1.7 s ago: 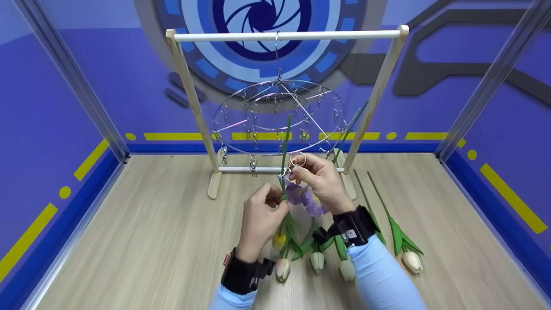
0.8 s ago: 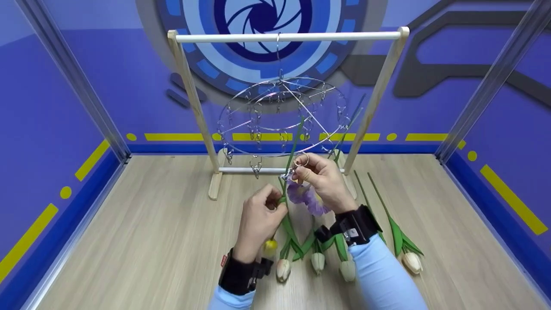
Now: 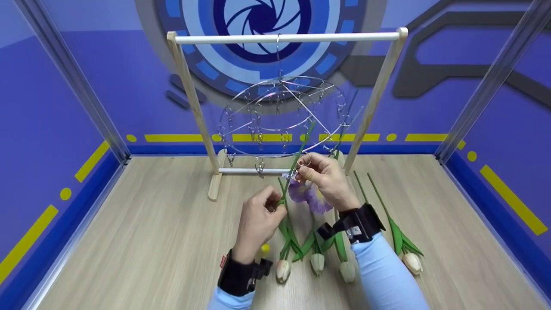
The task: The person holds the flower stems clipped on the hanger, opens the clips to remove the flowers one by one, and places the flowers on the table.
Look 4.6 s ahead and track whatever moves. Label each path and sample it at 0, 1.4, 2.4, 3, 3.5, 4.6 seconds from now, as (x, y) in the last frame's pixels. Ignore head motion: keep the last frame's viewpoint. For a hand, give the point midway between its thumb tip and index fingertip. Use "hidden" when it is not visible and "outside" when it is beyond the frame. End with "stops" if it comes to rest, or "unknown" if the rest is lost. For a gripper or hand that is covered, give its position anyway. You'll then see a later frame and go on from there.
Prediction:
yellow tulip: (283, 196) (283, 197) (283, 199) (285, 206) (277, 214) (269, 210)
left hand: (285, 207) (285, 208) (284, 209) (285, 216) (278, 222) (272, 217)
right hand: (301, 171) (307, 170) (317, 160) (321, 165) (323, 179) (317, 199)

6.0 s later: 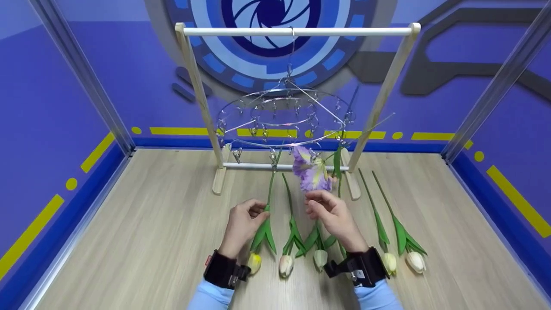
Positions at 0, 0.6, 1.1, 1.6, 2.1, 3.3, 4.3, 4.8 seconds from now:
yellow tulip: (266, 215) (260, 217) (257, 221) (256, 224) (258, 226) (259, 229) (257, 211) (257, 211)
left hand: (272, 213) (265, 214) (259, 218) (257, 222) (262, 229) (270, 235) (298, 207) (308, 186)
right hand: (310, 203) (302, 208) (298, 210) (297, 212) (301, 209) (313, 217) (320, 198) (322, 180)

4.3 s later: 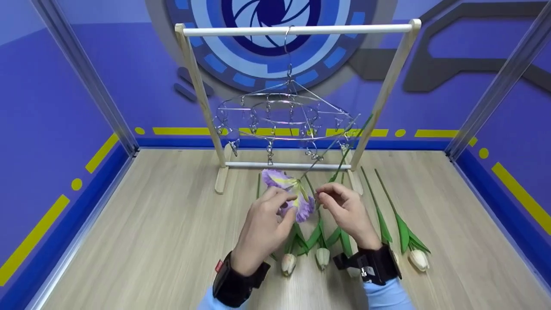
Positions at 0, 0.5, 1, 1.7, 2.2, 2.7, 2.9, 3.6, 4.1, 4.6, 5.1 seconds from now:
purple iris flower: (294, 187) (294, 187) (294, 187) (305, 179) (312, 205) (311, 206) (311, 206) (309, 196) (308, 190) (301, 190) (299, 202)
left hand: (299, 205) (309, 184) (315, 176) (316, 176) (312, 177) (311, 173) (309, 174) (294, 177) (294, 178) (298, 175) (299, 178)
right hand: (321, 197) (323, 178) (320, 165) (318, 170) (315, 172) (313, 172) (312, 172) (305, 159) (297, 154) (294, 158) (291, 159)

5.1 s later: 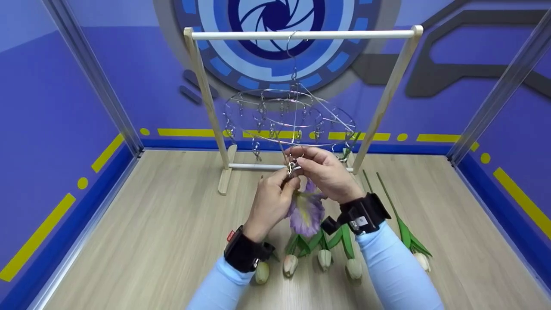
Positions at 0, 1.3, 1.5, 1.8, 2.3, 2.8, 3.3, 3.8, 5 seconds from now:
purple iris flower: (302, 202) (290, 206) (289, 206) (287, 209) (284, 212) (280, 217) (268, 223) (258, 226) (239, 234)
left hand: (302, 180) (291, 188) (291, 189) (290, 190) (289, 193) (282, 197) (271, 203) (260, 208) (243, 216)
right hand: (295, 160) (298, 161) (298, 162) (299, 162) (301, 163) (301, 162) (302, 158) (309, 152) (334, 191)

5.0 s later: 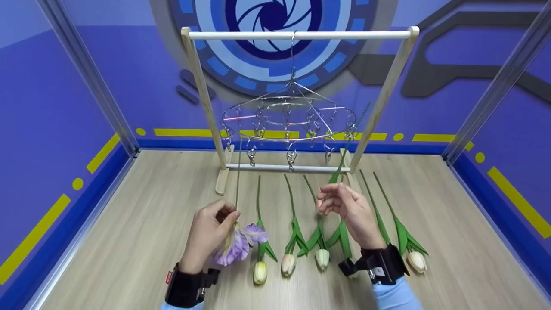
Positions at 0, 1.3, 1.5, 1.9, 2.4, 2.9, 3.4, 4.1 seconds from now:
purple iris flower: (237, 234) (235, 238) (234, 240) (234, 241) (234, 241) (234, 241) (236, 247) (236, 247)
left hand: (241, 216) (238, 227) (238, 229) (238, 231) (237, 233) (235, 230) (238, 222) (263, 224)
right hand: (332, 191) (323, 202) (323, 202) (322, 202) (322, 203) (324, 203) (331, 199) (347, 182)

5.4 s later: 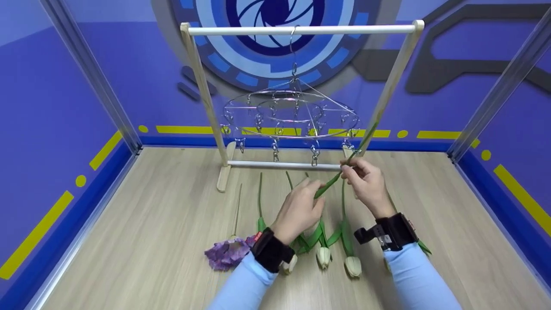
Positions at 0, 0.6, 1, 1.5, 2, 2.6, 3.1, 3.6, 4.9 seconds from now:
pink tulip: (337, 176) (332, 180) (324, 185) (314, 188) (307, 190) (291, 187) (280, 188) (280, 188) (279, 193)
left hand: (328, 194) (328, 196) (326, 202) (319, 207) (310, 212) (298, 207) (289, 207) (288, 209) (284, 212)
right hand: (344, 168) (335, 179) (326, 183) (316, 184) (320, 160) (303, 157) (291, 159) (288, 160) (293, 164)

